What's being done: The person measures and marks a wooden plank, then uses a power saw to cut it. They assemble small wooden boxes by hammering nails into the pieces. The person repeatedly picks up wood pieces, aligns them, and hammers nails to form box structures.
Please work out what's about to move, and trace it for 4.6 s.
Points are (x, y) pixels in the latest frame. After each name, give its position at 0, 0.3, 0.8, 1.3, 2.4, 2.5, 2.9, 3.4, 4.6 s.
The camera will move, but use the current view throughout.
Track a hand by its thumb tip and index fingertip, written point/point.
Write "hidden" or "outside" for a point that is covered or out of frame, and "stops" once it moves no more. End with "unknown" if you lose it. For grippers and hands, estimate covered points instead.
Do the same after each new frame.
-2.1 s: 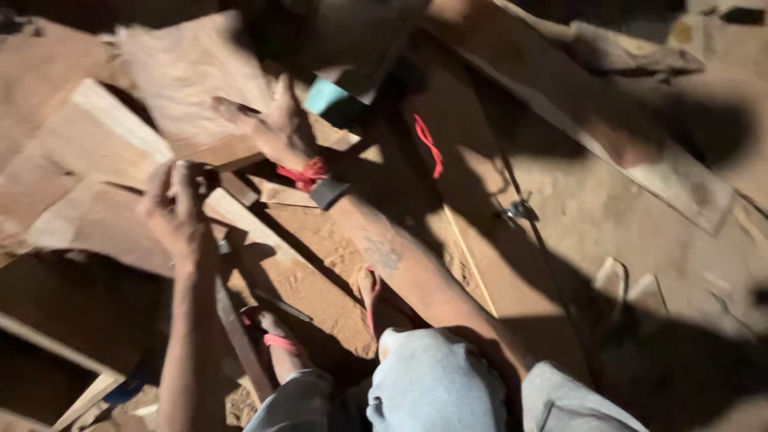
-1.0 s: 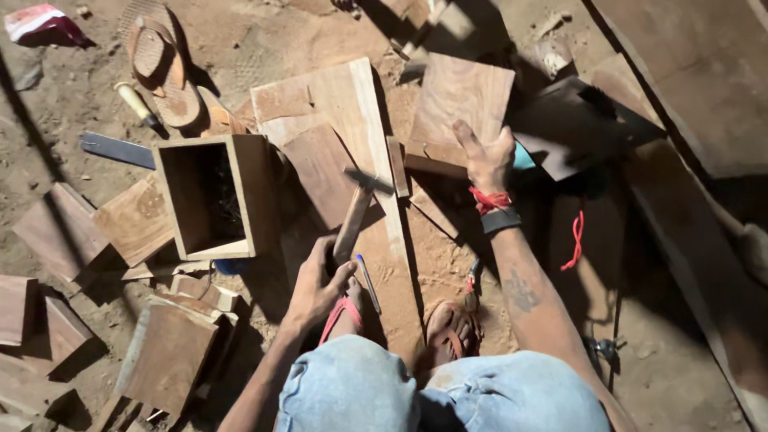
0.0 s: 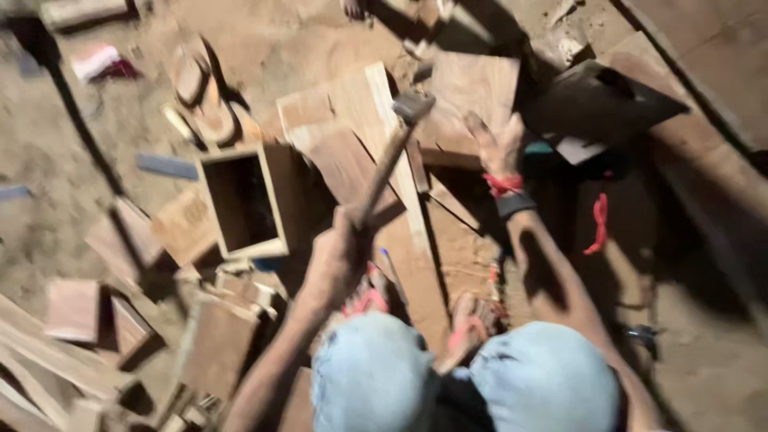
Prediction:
wooden-handled hammer: (371, 198) (401, 215) (431, 245) (454, 286) (412, 291) (412, 291) (412, 291) (416, 271) (331, 313)
partly assembled wooden box: (470, 108) (481, 136) (499, 161) (534, 175) (531, 154) (531, 154) (529, 148) (525, 146) (502, 143)
left hand: (363, 254)/(354, 228) (385, 261)/(379, 243) (420, 274)/(420, 267) (459, 281)/(457, 285) (490, 197)/(500, 172) (487, 198)/(500, 171) (475, 203)/(477, 169) (418, 290)/(407, 263) (314, 331)/(335, 309)
right hand: (470, 128)/(500, 126) (477, 142)/(519, 136) (498, 167)/(523, 163) (530, 173)/(565, 166) (529, 164)/(550, 158) (530, 163)/(551, 156) (528, 159)/(546, 146) (524, 153)/(552, 148) (502, 147)/(545, 141)

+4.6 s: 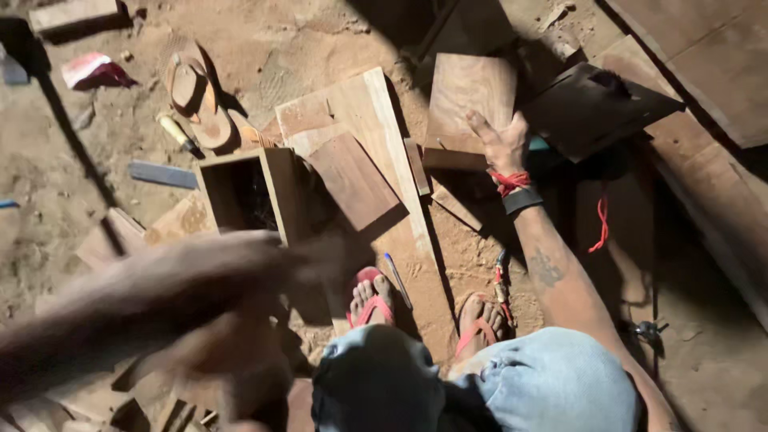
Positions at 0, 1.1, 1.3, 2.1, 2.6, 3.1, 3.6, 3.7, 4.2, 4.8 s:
wooden-handled hammer: (240, 276) (219, 244) (382, 225) (213, 265) (219, 278) (249, 133) (374, 253) (373, 259) (380, 272) (387, 263)
left hand: (225, 304)/(256, 278) (248, 257)/(261, 244) (392, 248)/(376, 241) (253, 284)/(236, 259) (273, 269)/(267, 248) (344, 256)/(345, 246) (377, 292)/(369, 281) (377, 296)/(373, 291) (387, 300)/(385, 297) (395, 293)/(395, 290)
right hand: (470, 113)/(516, 108) (468, 117)/(509, 99) (462, 115)/(500, 101) (468, 117)/(505, 101) (463, 116)/(494, 109) (458, 124)/(494, 109) (479, 115)/(487, 111) (493, 118)/(498, 105) (506, 106)/(504, 114) (545, 106)/(548, 99)

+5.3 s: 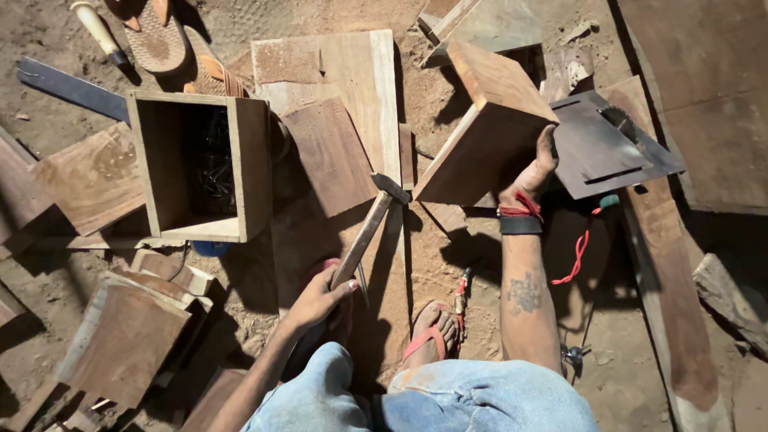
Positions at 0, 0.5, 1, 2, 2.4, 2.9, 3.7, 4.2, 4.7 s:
wooden-handled hammer: (353, 257) (349, 255) (348, 253) (394, 223) (387, 232) (389, 232) (352, 219) (348, 221) (358, 231)
partly assembled wooden box: (484, 124) (499, 137) (462, 187) (456, 195) (454, 195) (452, 193) (472, 136) (490, 103) (494, 107)
left hand: (354, 285)/(354, 281) (348, 282)/(345, 282) (346, 270)/(345, 266) (374, 254)/(368, 227) (367, 255)/(361, 227) (369, 255)/(362, 228) (353, 244)/(347, 226) (352, 248)/(343, 235) (361, 253)/(351, 233)
right hand: (552, 126)/(541, 114) (480, 140)/(507, 134) (497, 139)/(496, 141) (489, 149)/(486, 150) (488, 148)/(485, 150) (486, 147)/(484, 151) (515, 133)/(544, 111) (506, 146)/(521, 128) (506, 152)/(547, 119)

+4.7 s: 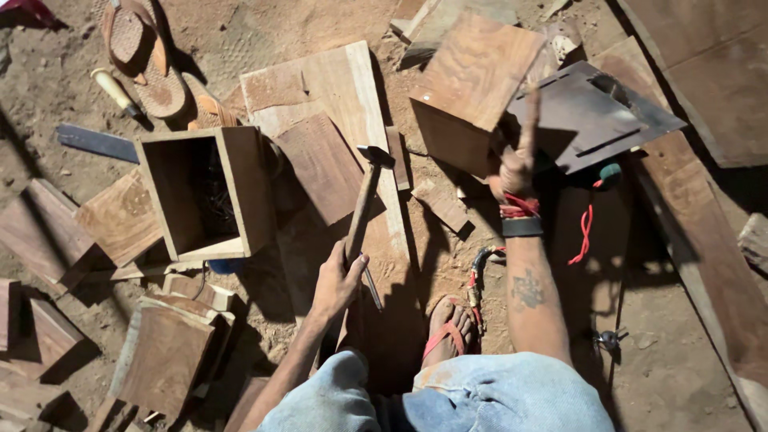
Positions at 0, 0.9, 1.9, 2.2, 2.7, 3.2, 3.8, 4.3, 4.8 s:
wooden-handled hammer: (356, 234) (335, 242) (342, 245) (342, 245) (342, 245) (349, 234) (352, 240) (422, 188) (423, 191)
partly assembled wooden box: (474, 92) (476, 58) (481, 63) (476, 67) stops
thin metal nail: hidden hidden (200, 188) (374, 148) (494, 110) (489, 112) (487, 110) hidden hidden
left hand: (365, 255)/(355, 238) (334, 245)/(321, 237) (206, 200)/(203, 201) (369, 151)/(371, 149) (466, 132)/(466, 104) (356, 250)/(340, 221) (362, 250)/(359, 235) (401, 220)/(401, 179) (402, 221)/(397, 186)
right hand: (494, 135)/(530, 95) (504, 78)/(549, 51) (493, 93)/(525, 59) (483, 111)/(486, 102) (495, 113)/(493, 108) (492, 116)/(496, 113) (486, 117)/(491, 112) (486, 126)/(492, 121) (489, 129)/(489, 116)

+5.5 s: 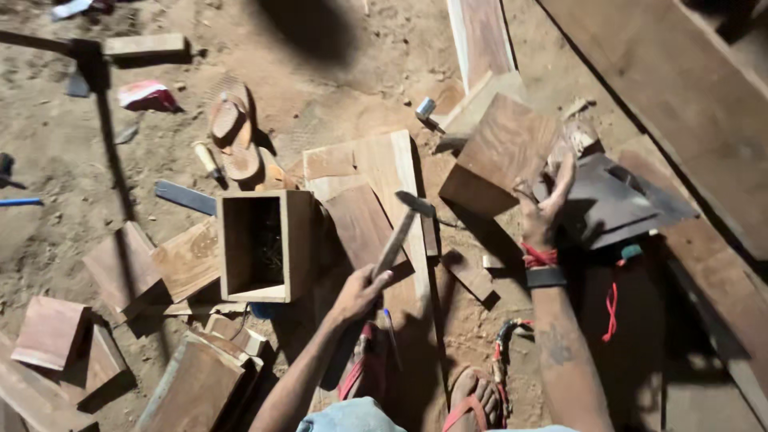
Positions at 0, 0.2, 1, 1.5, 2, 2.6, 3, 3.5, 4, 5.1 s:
wooden-handled hammer: (383, 266) (371, 259) (403, 205) (403, 205) (403, 205) (403, 205) (403, 205) (403, 205) (403, 205) (376, 258)
small silver-blue cylinder: (425, 108) (425, 108) (372, 179) (334, 229) outside hidden hidden hidden hidden hidden
left hand: (391, 273)/(387, 280) (377, 253)/(367, 256) (450, 100)/(448, 71) (354, 215)/(337, 216) outside/(333, 402) (351, 411)/(363, 361) (336, 396)/(355, 361) (342, 397)/(353, 362) (354, 379)/(366, 350) (374, 286)/(370, 246)
right hand: (513, 183)/(567, 155) (515, 191)/(550, 162) (524, 185)/(553, 159) (515, 183)/(548, 154) (511, 184)/(539, 165) (509, 162)/(546, 142) (512, 172)/(544, 161) (513, 174)/(544, 158) (508, 164)/(546, 147) (536, 130)/(540, 130)

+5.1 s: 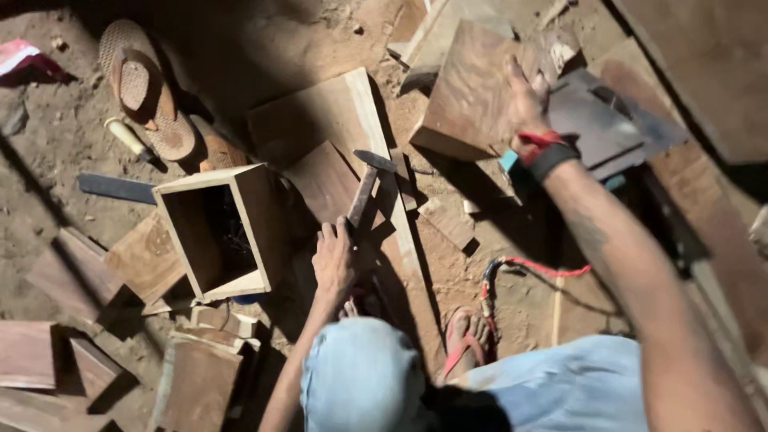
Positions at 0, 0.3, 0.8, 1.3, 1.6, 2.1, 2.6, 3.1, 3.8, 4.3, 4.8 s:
wooden-handled hammer: (353, 220) (360, 235) (419, 207) (421, 203) (255, 256) (239, 232) (223, 208) (178, 209) (401, 213) (299, 271) (230, 231)
partly assembled wooden box: (472, 94) (473, 92) (466, 90) (464, 91) (455, 89) (457, 92) (455, 92) (459, 95) (452, 94) stops
left hand: (355, 246)/(343, 206) (379, 243)/(368, 220) (413, 251)/(406, 216) (400, 240)/(399, 217) (356, 222)/(359, 222) (345, 259)/(346, 243) (345, 283)/(347, 261) (331, 276)/(318, 259) (380, 221)/(382, 238) (384, 272)/(362, 268) (341, 285)/(332, 266)
right hand: (513, 48)/(515, 43) (498, 42)/(533, 41) (492, 48)/(525, 46) (485, 44)/(513, 47) (486, 44)/(507, 42) (490, 36)/(507, 28) (485, 33)/(526, 43) (485, 44)/(503, 51) (479, 51)/(519, 54) (491, 42)/(497, 50) (485, 44)/(503, 48)

